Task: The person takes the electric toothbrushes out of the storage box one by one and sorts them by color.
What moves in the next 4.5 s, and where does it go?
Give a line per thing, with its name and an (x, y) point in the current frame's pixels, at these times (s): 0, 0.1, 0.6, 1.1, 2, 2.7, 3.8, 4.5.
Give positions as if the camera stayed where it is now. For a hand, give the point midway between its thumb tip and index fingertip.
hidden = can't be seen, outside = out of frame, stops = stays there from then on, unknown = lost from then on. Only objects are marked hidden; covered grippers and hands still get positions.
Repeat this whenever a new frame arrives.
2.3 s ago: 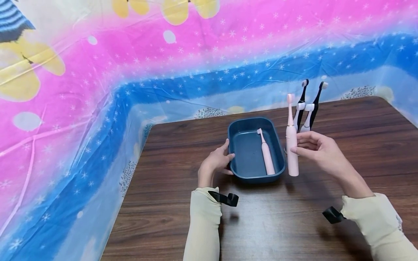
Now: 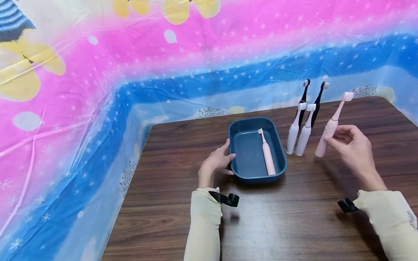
right hand: (319, 134) (318, 133) (317, 131) (316, 131) (317, 131) (317, 131) (326, 137) (311, 140)

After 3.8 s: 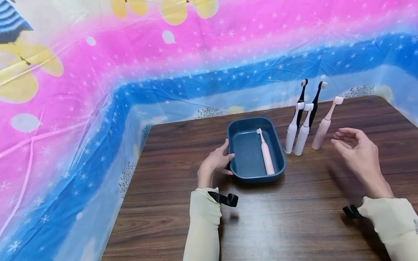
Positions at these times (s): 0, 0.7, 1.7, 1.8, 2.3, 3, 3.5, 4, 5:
pink electric toothbrush: (266, 152) (266, 152) (266, 152) (266, 152) (266, 152) (265, 151) (263, 151) (259, 152) (245, 155)
right hand: (325, 136) (309, 139) (275, 142) (274, 143) (267, 145) (258, 149) (255, 154) (251, 154) (241, 154)

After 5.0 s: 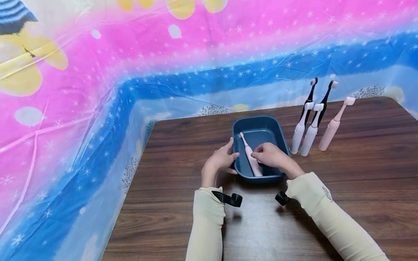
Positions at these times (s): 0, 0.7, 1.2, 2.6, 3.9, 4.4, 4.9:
pink electric toothbrush: (250, 154) (245, 154) (244, 152) (246, 147) (255, 140) (258, 139) (264, 139)
right hand: (246, 153) (242, 153) (240, 154) (242, 149) (250, 145) (253, 145) (258, 146)

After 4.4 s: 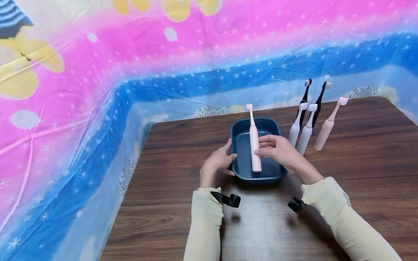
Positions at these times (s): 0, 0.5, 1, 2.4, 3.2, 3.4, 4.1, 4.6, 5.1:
pink electric toothbrush: (254, 139) (260, 139) (268, 139) (307, 135) (341, 126) (344, 127) (349, 129) stops
right hand: (249, 145) (254, 146) (262, 148) (298, 145) (325, 141) (328, 141) (334, 140) stops

